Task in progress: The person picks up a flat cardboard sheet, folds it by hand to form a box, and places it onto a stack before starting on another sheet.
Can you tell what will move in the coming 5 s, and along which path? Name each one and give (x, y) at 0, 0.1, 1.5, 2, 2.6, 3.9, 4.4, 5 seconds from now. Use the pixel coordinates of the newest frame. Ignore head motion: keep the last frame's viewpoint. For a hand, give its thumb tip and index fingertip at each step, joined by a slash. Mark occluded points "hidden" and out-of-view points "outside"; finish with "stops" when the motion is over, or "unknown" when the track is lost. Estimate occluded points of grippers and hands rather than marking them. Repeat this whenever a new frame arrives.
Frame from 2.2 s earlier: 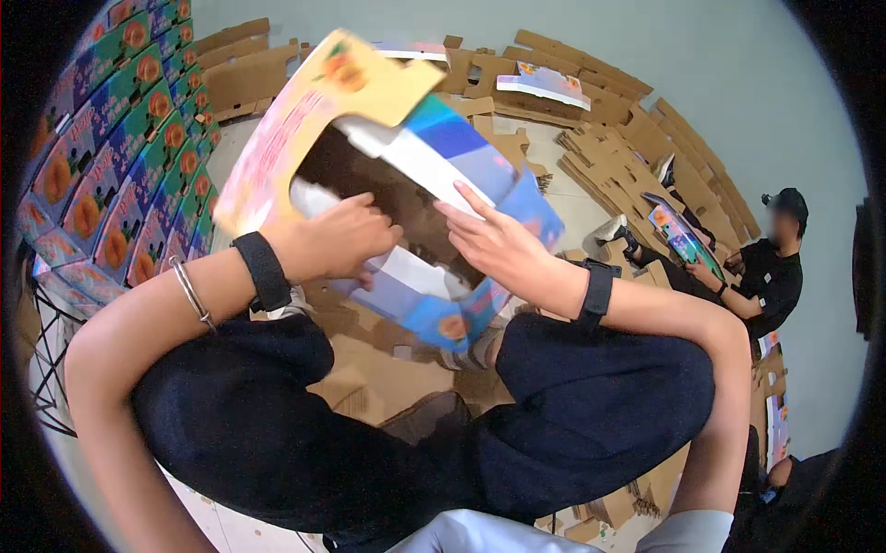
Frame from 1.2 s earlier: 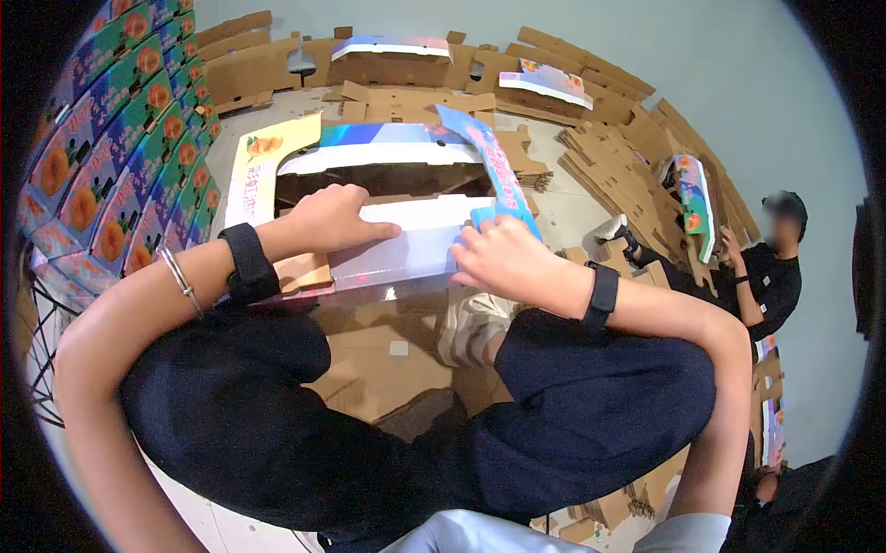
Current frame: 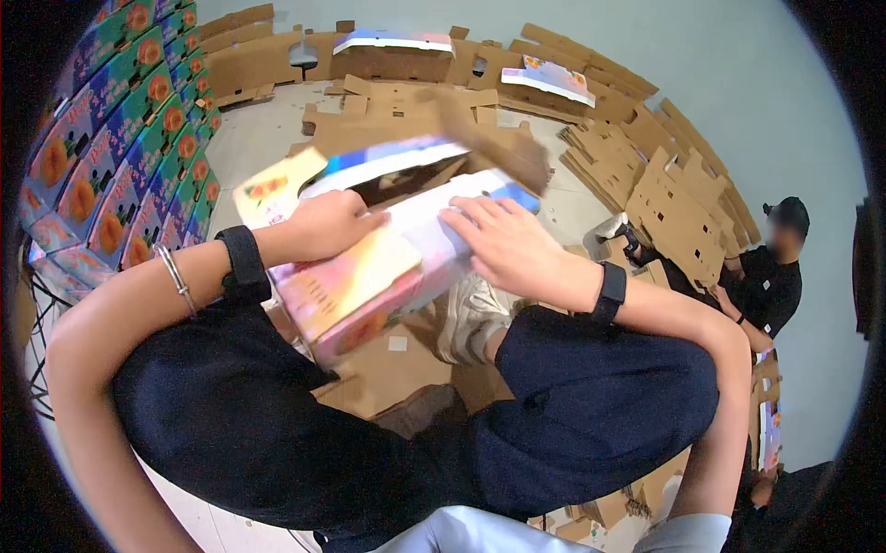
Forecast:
colorful peach-print cardboard box: (388, 246) (379, 268) (407, 222) (427, 219) (434, 198) (438, 1) (427, 132) (422, 141)
left hand: (384, 225)/(350, 238) (374, 211)/(345, 228) (403, 241)/(369, 244) (406, 156)/(390, 179) (369, 212)/(328, 192) outside (342, 208)/(337, 201) (325, 183)/(322, 179)
right hand: (478, 258)/(450, 211) (460, 264)/(436, 224) (490, 222)/(487, 186) (502, 203)/(504, 210) (548, 216)/(559, 207) outside (507, 218)/(502, 203) (507, 205)/(507, 202)

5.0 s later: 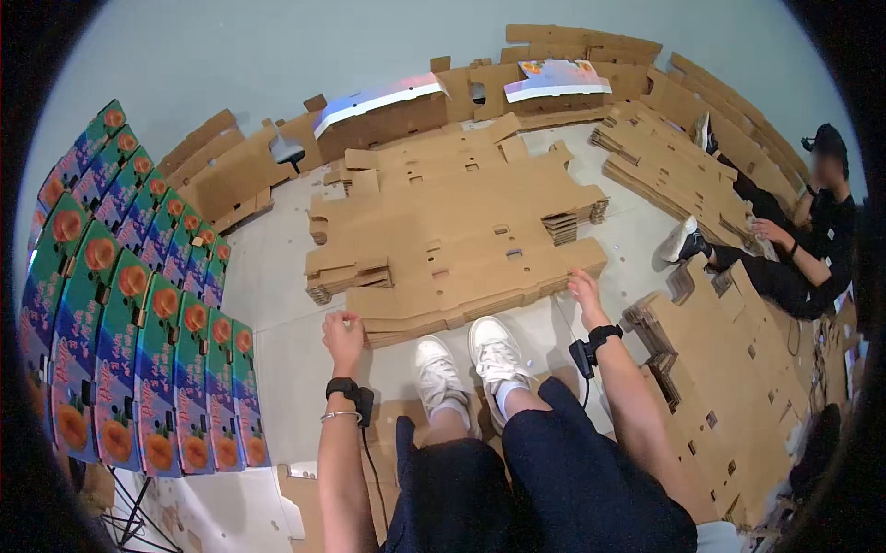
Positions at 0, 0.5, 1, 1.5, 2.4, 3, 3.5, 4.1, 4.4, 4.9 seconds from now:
colorful peach-print cardboard box: (46, 304) (46, 304) (46, 304) (46, 304) (43, 319) (39, 341) (51, 319) (46, 351) (57, 371) (301, 283)
left hand: (357, 321)/(352, 317) (355, 325)/(361, 322) (365, 353)/(355, 341) (346, 374)/(352, 372) unknown
right hand: (571, 277)/(570, 269) (552, 288)/(549, 282) (544, 304)/(551, 280) (378, 463)/(397, 448) outside outside outside outside outside outside

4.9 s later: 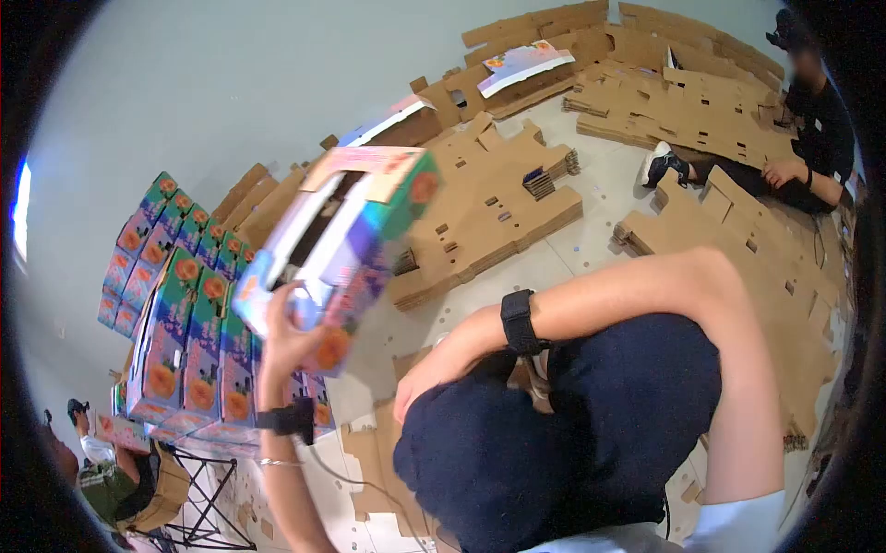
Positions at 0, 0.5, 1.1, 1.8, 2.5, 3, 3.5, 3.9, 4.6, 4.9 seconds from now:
colorful peach-print cardboard box: (339, 252) (463, 284) (411, 277) (437, 314) (449, 345) (454, 355) (436, 308) (444, 299) (454, 282) (460, 286)
left hand: (323, 322)/(298, 286) (444, 295)/(424, 290) (396, 274)/(376, 287) (426, 355)/(401, 364) (405, 350)/(394, 362) (405, 350)/(395, 364) (393, 325)/(386, 339) (401, 326)/(389, 336) (402, 321)/(397, 324) (415, 328)/(405, 327)
right hand: (407, 429)/(424, 425) (382, 389)/(394, 396) (449, 421)/(447, 408) (511, 396)/(496, 377) (494, 406)/(499, 382) (511, 427)/(503, 400) (515, 345)/(511, 328) (514, 323)/(513, 310) (485, 343)/(432, 295) (495, 364)/(443, 302)

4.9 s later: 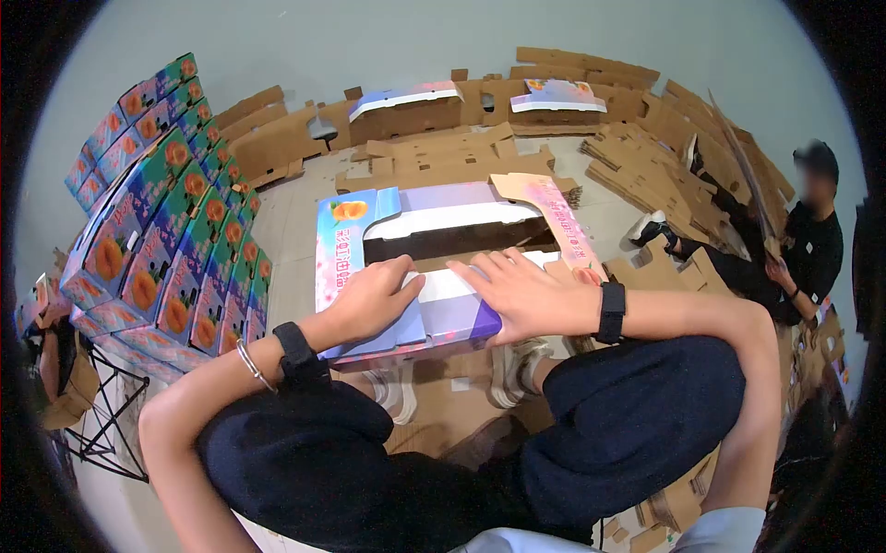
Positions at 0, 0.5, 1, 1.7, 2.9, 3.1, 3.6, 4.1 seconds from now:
colorful peach-print cardboard box: (450, 265) (442, 275) (432, 339) (434, 346) (442, 346) (442, 346) (444, 345) (431, 338)
left hand: (421, 280)/(406, 279) (439, 311)/(410, 325) (433, 316)/(415, 330) (430, 315)/(409, 327) (418, 298)/(406, 318) (418, 297)/(407, 317) (416, 300)/(408, 318) (415, 303)/(394, 322)
right hand: (487, 341)/(459, 263) (516, 317)/(457, 275) (502, 334)/(454, 303) (451, 319)/(468, 338) (451, 308)/(457, 316) (452, 304)/(459, 315) (447, 301)/(461, 308) (460, 311)/(472, 297)

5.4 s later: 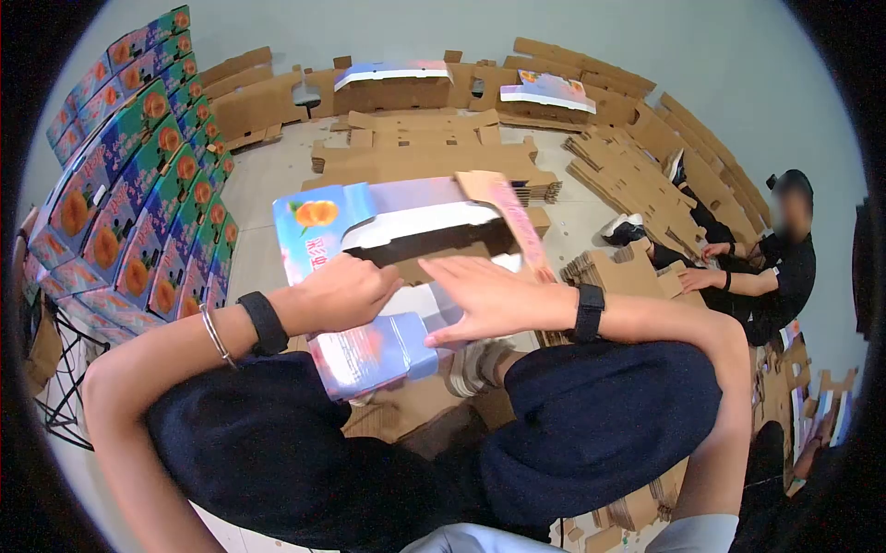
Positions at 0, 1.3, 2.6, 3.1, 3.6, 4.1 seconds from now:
colorful peach-print cardboard box: (408, 276) (392, 220) (372, 242) (379, 235) (384, 253) (400, 252)
left hand: (397, 288)/(375, 291) (400, 305)/(400, 279) (402, 256)/(362, 259) (396, 253)/(364, 248) (414, 282)/(387, 271) (389, 266)/(357, 269)
right hand: (431, 338)/(431, 258) (479, 276)/(462, 254) (459, 305)/(448, 283) (469, 296)/(461, 260) (470, 323)/(440, 248) (489, 295)/(454, 243)

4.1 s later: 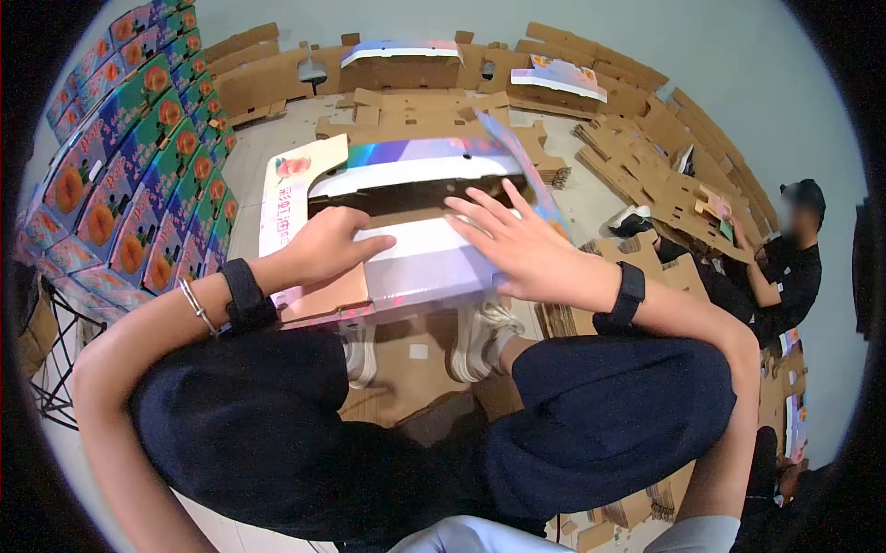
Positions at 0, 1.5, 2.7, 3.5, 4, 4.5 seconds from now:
colorful peach-print cardboard box: (404, 228) (414, 206) (421, 215) (416, 210) (446, 170) (457, 44)
left hand: (391, 242)/(357, 245) (400, 193)/(375, 208) (284, 185)/(279, 209) (237, 218)/(242, 205) (308, 168)/(291, 165) (325, 59)/(357, 29)
right hand: (496, 278)/(462, 221) (465, 227)/(458, 186) (519, 256)/(520, 236) (642, 166)/(629, 136) (599, 152)/(608, 154) (599, 68)/(586, 45)

